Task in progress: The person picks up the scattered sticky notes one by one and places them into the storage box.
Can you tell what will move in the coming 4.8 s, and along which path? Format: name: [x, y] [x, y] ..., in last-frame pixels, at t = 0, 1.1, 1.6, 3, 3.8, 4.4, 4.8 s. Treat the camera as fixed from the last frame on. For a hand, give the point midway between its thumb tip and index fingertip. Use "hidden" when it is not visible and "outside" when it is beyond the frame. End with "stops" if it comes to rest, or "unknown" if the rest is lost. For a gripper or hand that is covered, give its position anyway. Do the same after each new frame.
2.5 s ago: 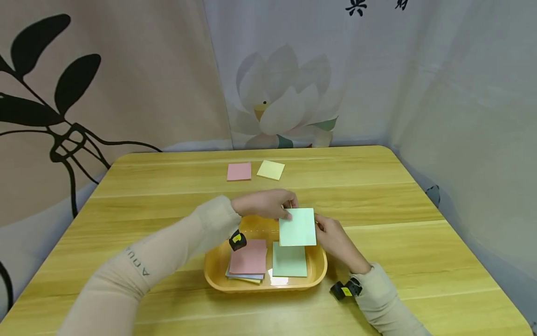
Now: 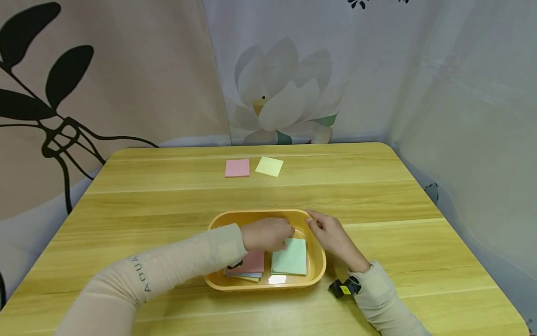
left hand: [282, 245] [282, 210] [261, 180] [236, 160] [230, 168] stops

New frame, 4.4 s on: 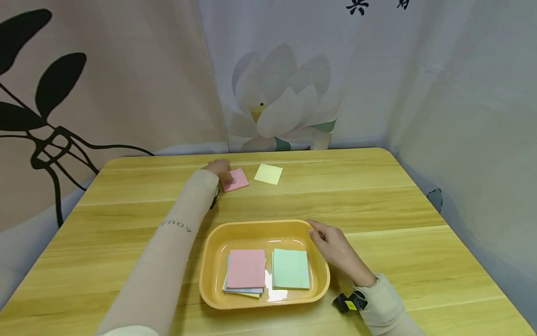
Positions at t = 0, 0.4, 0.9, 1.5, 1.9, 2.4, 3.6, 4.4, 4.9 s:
pink sticky note pad: [236, 180] [236, 180] [235, 179] [235, 178] [234, 178] [236, 176] [266, 187] [287, 233] [290, 260]
left hand: [227, 177] [227, 177] [227, 175] [227, 173] [225, 167] [227, 163] [258, 173] [282, 216] [286, 240]

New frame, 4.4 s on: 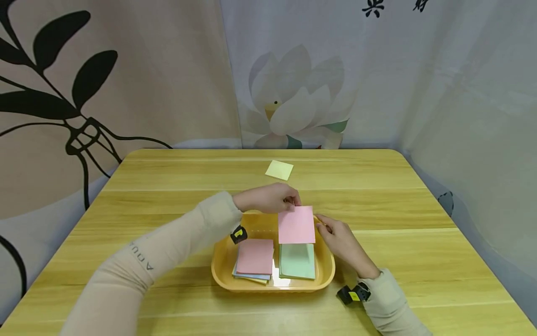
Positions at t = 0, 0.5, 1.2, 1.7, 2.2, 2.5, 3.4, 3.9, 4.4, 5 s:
pink sticky note pad: [296, 225] [299, 251] [298, 258] stops
left hand: [292, 208] [295, 232] [294, 238] [294, 239] [294, 240] [297, 240] [281, 178] [275, 165] [275, 163] [277, 159]

